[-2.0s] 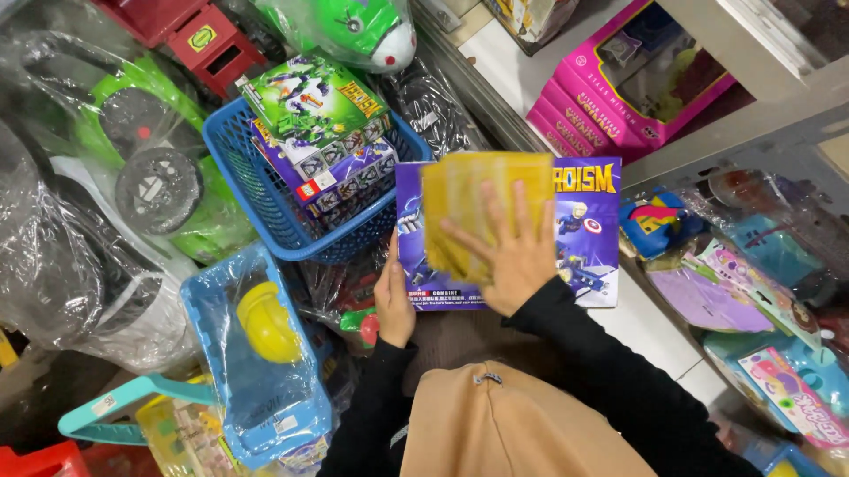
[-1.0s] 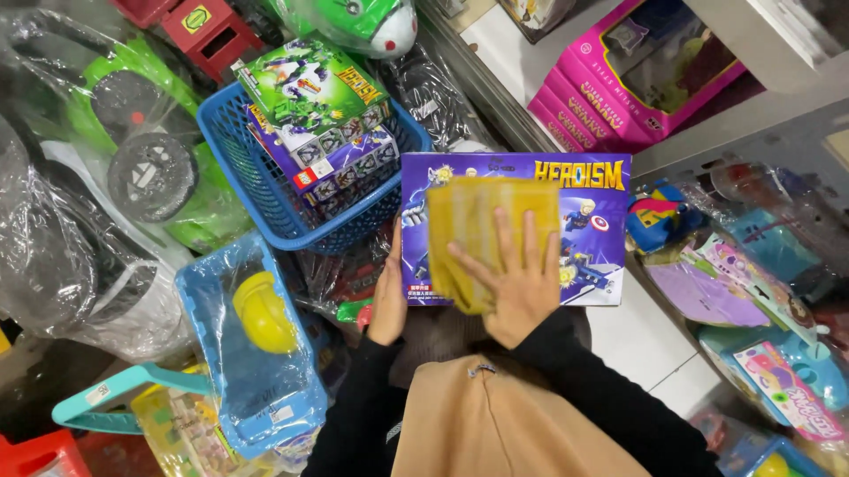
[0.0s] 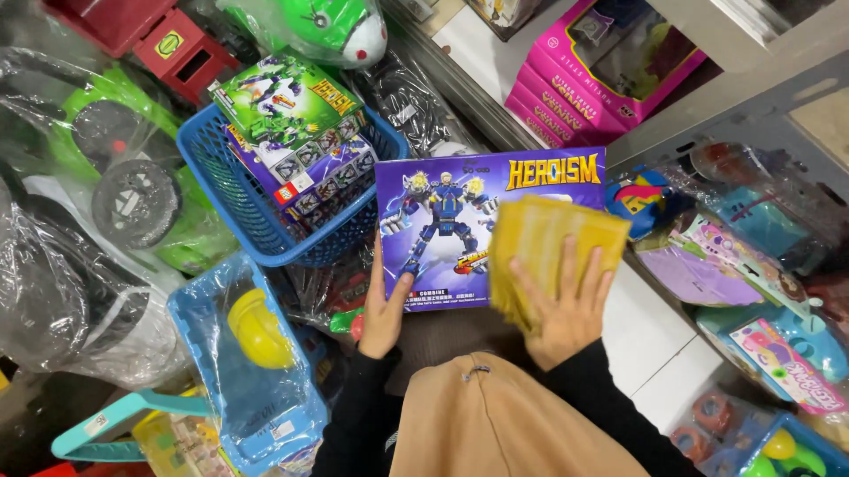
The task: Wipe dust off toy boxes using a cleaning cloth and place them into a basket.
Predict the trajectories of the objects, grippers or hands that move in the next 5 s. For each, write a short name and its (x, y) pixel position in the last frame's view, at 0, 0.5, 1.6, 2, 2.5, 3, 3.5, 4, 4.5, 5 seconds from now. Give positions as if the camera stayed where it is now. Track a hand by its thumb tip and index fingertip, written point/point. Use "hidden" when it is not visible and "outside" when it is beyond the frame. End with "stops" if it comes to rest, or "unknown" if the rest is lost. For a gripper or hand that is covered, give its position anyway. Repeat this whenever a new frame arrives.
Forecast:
yellow cleaning cloth: (554, 261) (542, 241) (407, 205) (459, 249) (503, 287) (572, 244) (522, 217) (454, 166) (433, 263) (540, 264)
left hand: (409, 276)/(381, 235) (409, 283)/(384, 240) (391, 287)/(395, 274) (366, 296)/(361, 242) (405, 278)/(350, 247) (409, 275)/(382, 237) (395, 270)/(383, 236) (372, 278)/(381, 236) (380, 286)/(367, 243) (399, 276)/(351, 242)
right hand: (525, 312)/(512, 264) (539, 296)/(499, 242) (411, 271)/(369, 236) (452, 312)/(408, 268) (498, 318)/(477, 279) (539, 298)/(525, 245) (524, 255)/(491, 209) (431, 232)/(390, 185) (449, 309)/(397, 267) (525, 316)/(496, 263)

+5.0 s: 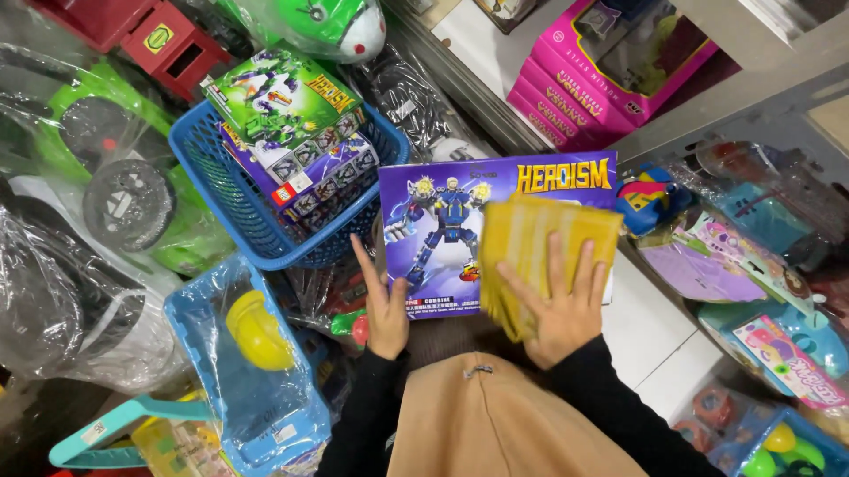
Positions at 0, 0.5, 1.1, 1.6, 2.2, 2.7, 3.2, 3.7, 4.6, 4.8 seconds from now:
yellow cleaning cloth: (548, 262) (580, 244) (486, 218) (445, 173) (549, 244) (551, 223) (430, 182) (576, 197) (589, 189) (475, 247)
left hand: (402, 276)/(352, 241) (405, 274)/(387, 243) (392, 276)/(387, 242) (379, 290)/(386, 237) (382, 294)/(358, 241) (395, 271)/(388, 240) (391, 272)/(387, 247) (393, 278)/(385, 251) (390, 287)/(384, 257) (381, 286)/(384, 254)
right hand: (532, 315)/(503, 262) (562, 311)/(523, 256) (494, 248)/(457, 202) (427, 245)/(381, 205) (521, 310)/(483, 261) (515, 277)/(496, 227) (438, 234)/(390, 196) (533, 254)/(520, 197) (542, 253)/(544, 197) (495, 290)/(444, 241)

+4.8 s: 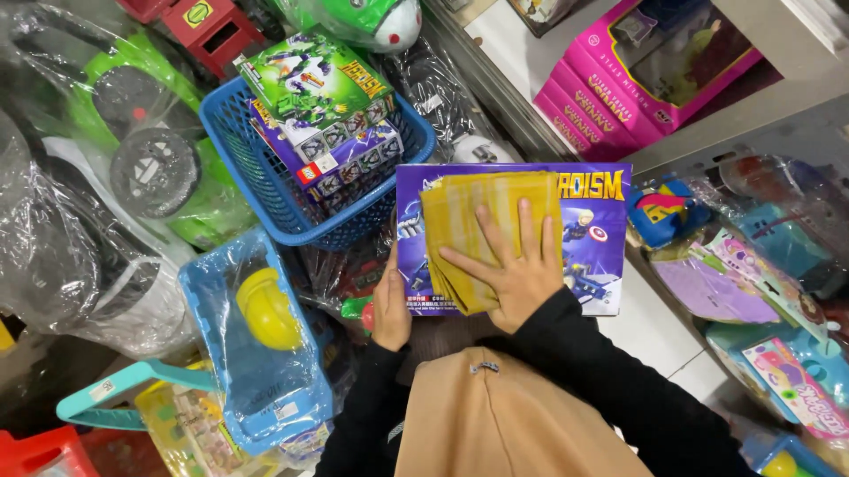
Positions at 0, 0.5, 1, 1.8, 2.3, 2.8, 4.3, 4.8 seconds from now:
large purple Heroism toy box: (512, 241) (515, 244) (510, 243) (507, 219) (606, 233) (625, 240) (502, 240) (505, 240)
yellow cleaning cloth: (491, 238) (464, 217) (520, 287) (530, 204) (802, 227) (812, 256) (556, 233) (563, 192)
left hand: (395, 269)/(399, 239) (386, 280)/(399, 253) (416, 274)/(397, 240) (402, 297)/(435, 218) (541, 264)/(500, 174) (513, 248)/(484, 179) (420, 270)/(389, 228) (395, 259)/(391, 229)
right hand: (506, 283)/(461, 229) (438, 277)/(407, 226) (519, 320)/(497, 264) (512, 289)/(508, 222) (718, 303)/(688, 264) (760, 289)/(725, 271) (539, 287)/(502, 234) (519, 252)/(497, 192)

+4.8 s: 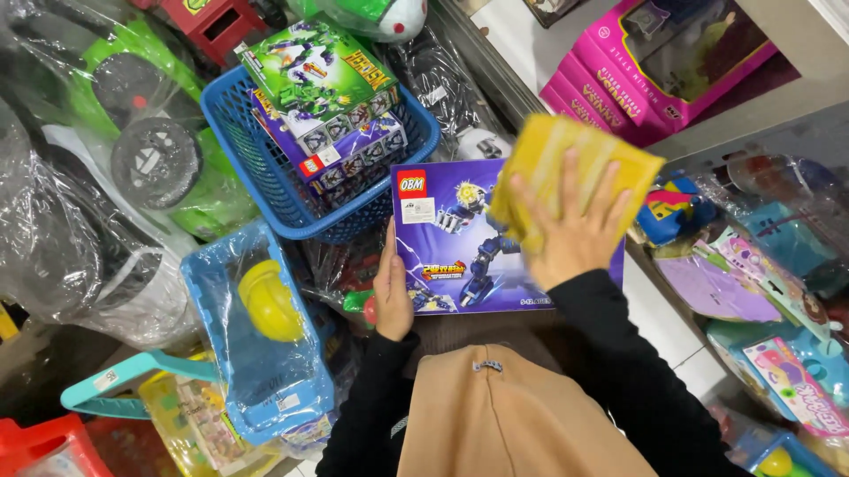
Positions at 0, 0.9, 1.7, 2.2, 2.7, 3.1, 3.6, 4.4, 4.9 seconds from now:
yellow cleaning cloth: (573, 186) (455, 243) (549, 287) (599, 207) (488, 222) (426, 190) (458, 245) (561, 266) (554, 218)
left hand: (397, 254)/(393, 221) (355, 275)/(386, 239) (399, 251)/(392, 218) (404, 250)/(395, 221) (397, 251)/(397, 233) (383, 258)/(384, 239) (355, 278)/(366, 223) (389, 245)/(385, 213) (395, 243)/(390, 213)
right hand: (525, 247)/(504, 185) (441, 307)/(395, 266) (548, 323)/(518, 279) (548, 268)/(532, 212) (500, 274)/(445, 223) (420, 251)/(381, 207) (445, 295)/(409, 248) (536, 308)/(520, 264) (539, 271)/(511, 210)

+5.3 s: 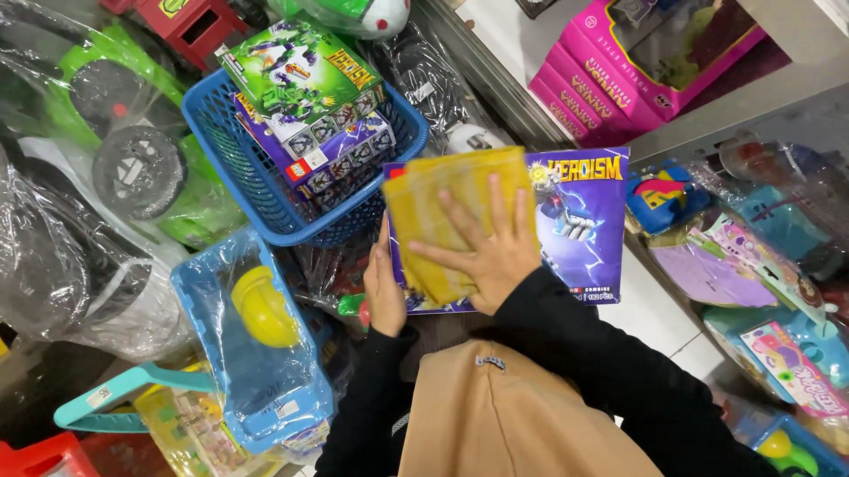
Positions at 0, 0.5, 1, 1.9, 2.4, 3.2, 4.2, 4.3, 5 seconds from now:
yellow cleaning cloth: (462, 224) (500, 154) (577, 197) (476, 256) (457, 191) (607, 149) (490, 238) (460, 253) (535, 187)
left hand: (379, 247)/(387, 216) (370, 254)/(388, 217) (382, 247)/(385, 217) (351, 270)/(388, 228) (385, 261)/(392, 232) (393, 257)/(384, 225) (361, 270)/(386, 229) (367, 268)/(385, 233) (412, 261)/(390, 225)
right hand: (476, 272)/(422, 220) (473, 221)/(429, 170) (550, 255)/(524, 197) (454, 318)/(423, 273) (455, 253)/(410, 205) (549, 222)/(546, 159) (487, 308)/(435, 259) (468, 303)/(422, 256) (529, 228)/(512, 173)

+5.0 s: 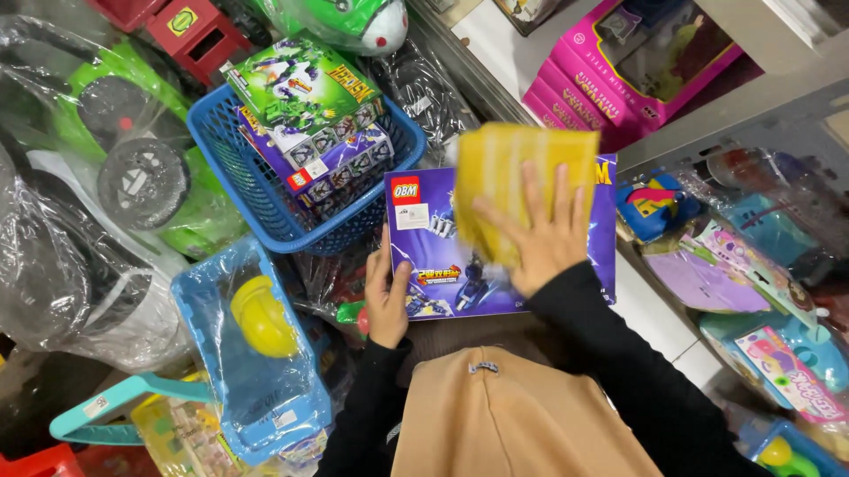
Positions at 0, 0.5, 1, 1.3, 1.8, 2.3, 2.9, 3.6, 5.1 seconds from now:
large purple Heroism toy box: (504, 238) (499, 232) (498, 233) (502, 232) (502, 232) (500, 236) (501, 225) (503, 229) (665, 230)
yellow cleaning cloth: (525, 193) (581, 254) (451, 287) (454, 214) (517, 194) (585, 250) (487, 172) (600, 231) hidden
left hand: (408, 266)/(387, 230) (398, 262)/(382, 229) (354, 277)/(381, 235) (393, 280)/(386, 233) (412, 271)/(385, 228) (404, 263)/(384, 227) (364, 275)/(381, 227) (393, 250)/(382, 221) (528, 203)/(524, 162)
right hand: (520, 233)/(503, 180) (549, 310)/(525, 265) (474, 322)/(432, 272) (457, 259)/(419, 212) (513, 267)/(466, 220) (545, 303)/(535, 254) (457, 237)/(419, 190) (537, 291)/(538, 239) unknown

